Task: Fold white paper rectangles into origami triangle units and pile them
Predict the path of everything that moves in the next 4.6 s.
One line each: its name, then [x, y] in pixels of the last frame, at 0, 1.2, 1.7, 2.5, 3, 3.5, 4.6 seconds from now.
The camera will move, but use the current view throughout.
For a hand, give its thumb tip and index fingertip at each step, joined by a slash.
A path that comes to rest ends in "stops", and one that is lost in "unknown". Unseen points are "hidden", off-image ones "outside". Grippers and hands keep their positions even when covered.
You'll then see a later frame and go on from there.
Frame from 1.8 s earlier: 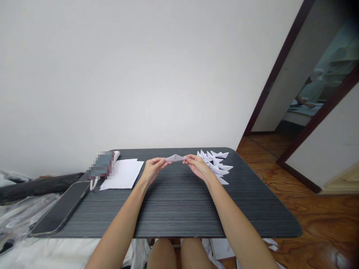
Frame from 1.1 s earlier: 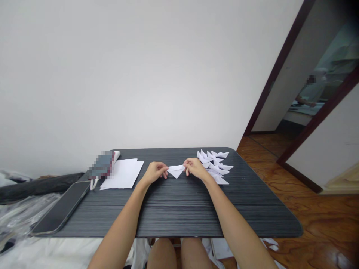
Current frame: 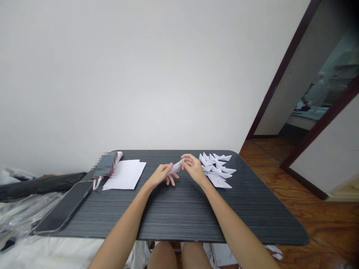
left hand: [174, 165]/[179, 171] [174, 166]/[175, 162] [175, 167]/[174, 163] [178, 173]/[180, 165] [174, 164]/[178, 166] [174, 165]/[175, 162] [176, 167]/[177, 165]
right hand: [181, 163]/[181, 159] [179, 167]/[174, 163] [177, 167]/[176, 160] [182, 163]/[180, 163] [181, 169]/[178, 164] [183, 164]/[182, 160] [181, 167]/[180, 164]

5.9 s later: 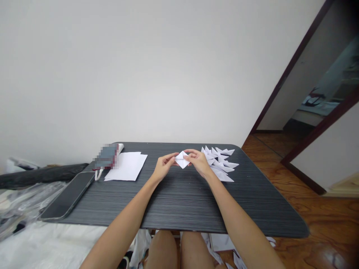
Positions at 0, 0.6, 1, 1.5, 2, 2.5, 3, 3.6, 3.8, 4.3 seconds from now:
white folded paper boat: [182, 159] [182, 162] [182, 162] [180, 160] [180, 162] [181, 162] [179, 161] [180, 160] [179, 161] [178, 165]
left hand: [176, 158]/[179, 154] [177, 161]/[179, 156] [175, 161]/[179, 160] [177, 160]/[179, 161] [176, 161]/[179, 158] [175, 161]/[179, 159] [176, 160]/[177, 155] [175, 159]/[178, 159] [174, 158]/[176, 160] [177, 159]/[176, 169]
right hand: [184, 157]/[184, 152] [182, 162]/[180, 154] [184, 161]/[181, 148] [182, 161]/[181, 165] [186, 161]/[180, 157] [186, 161]/[181, 160] [185, 161]/[178, 157] [185, 157]/[182, 158] [183, 156]/[181, 158] [180, 160]/[178, 164]

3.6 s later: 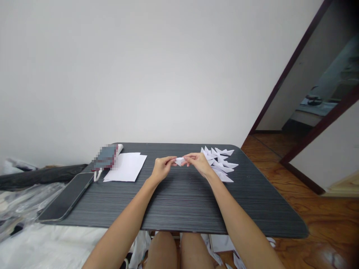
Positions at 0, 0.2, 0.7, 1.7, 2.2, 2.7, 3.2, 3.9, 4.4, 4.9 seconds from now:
left hand: [175, 160]/[178, 159] [174, 158]/[176, 160] [177, 160]/[176, 170] [178, 162]/[180, 154] [173, 157]/[175, 156] [179, 161]/[176, 154] [178, 160]/[178, 158] [173, 159]/[176, 158] [177, 165]/[177, 162] [176, 163]/[177, 161]
right hand: [185, 157]/[182, 158] [183, 157]/[181, 158] [179, 160]/[177, 164] [180, 161]/[175, 156] [181, 161]/[173, 154] [179, 158]/[177, 155] [178, 162]/[175, 160] [180, 159]/[179, 159] [184, 158]/[181, 159] [183, 162]/[182, 162]

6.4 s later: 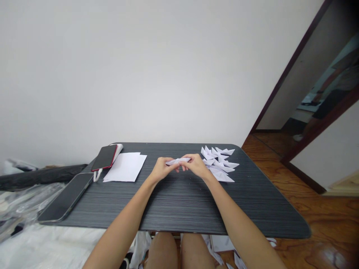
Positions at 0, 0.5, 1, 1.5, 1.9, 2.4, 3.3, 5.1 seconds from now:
white folded paper boat: [178, 161] [178, 160] [178, 161] [177, 157] [178, 160] [184, 166] [192, 159] hidden
left hand: [180, 164]/[179, 168] [179, 162]/[179, 165] [176, 158]/[177, 166] [169, 153]/[176, 157] [173, 158]/[173, 168] [173, 156]/[178, 160] [141, 161]/[139, 161] [101, 166]/[98, 155]
right hand: [180, 163]/[179, 163] [181, 162]/[179, 162] [182, 158]/[180, 165] [184, 157]/[178, 156] [183, 161]/[177, 155] [191, 159]/[188, 159] [193, 157]/[189, 159] [183, 164]/[180, 166]

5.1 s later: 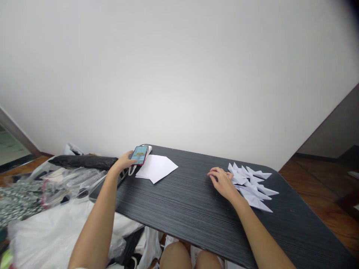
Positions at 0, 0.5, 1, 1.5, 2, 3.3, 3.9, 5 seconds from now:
white paper sheet: [159, 169] [159, 169] [159, 169] [159, 169] [160, 167] [206, 171] [203, 165] [208, 176]
right hand: [212, 176]/[208, 177] [212, 176]/[208, 177] [211, 177]/[207, 178] [210, 177]/[206, 179] [209, 178]/[204, 178] [215, 166]/[211, 164] [217, 173]/[208, 160] [215, 166]/[215, 166]

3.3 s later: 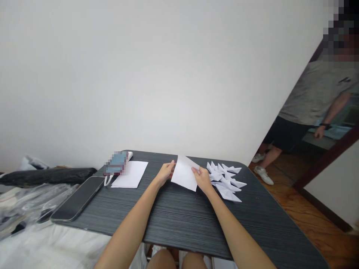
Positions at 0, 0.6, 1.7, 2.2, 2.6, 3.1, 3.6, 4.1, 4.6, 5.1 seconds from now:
white paper sheet: [186, 173] [183, 167] [186, 177] [187, 178] [188, 179] [186, 177] [182, 175] [183, 165] [180, 178] [184, 176]
left hand: [176, 161]/[181, 167] [175, 162]/[176, 164] [186, 168]/[188, 166] [186, 168]/[188, 169] [186, 168]/[189, 169] [184, 167]/[186, 168] [179, 163]/[180, 167] [172, 159]/[171, 154] [180, 170]/[182, 172] [181, 169]/[183, 170]
right hand: [193, 167]/[190, 165] [195, 174]/[186, 162] [192, 167]/[192, 167] [192, 167]/[192, 167] [192, 168]/[192, 167] [192, 168]/[191, 171] [185, 178]/[184, 180] [192, 171]/[190, 174] [190, 175]/[185, 177] [194, 171]/[191, 174]

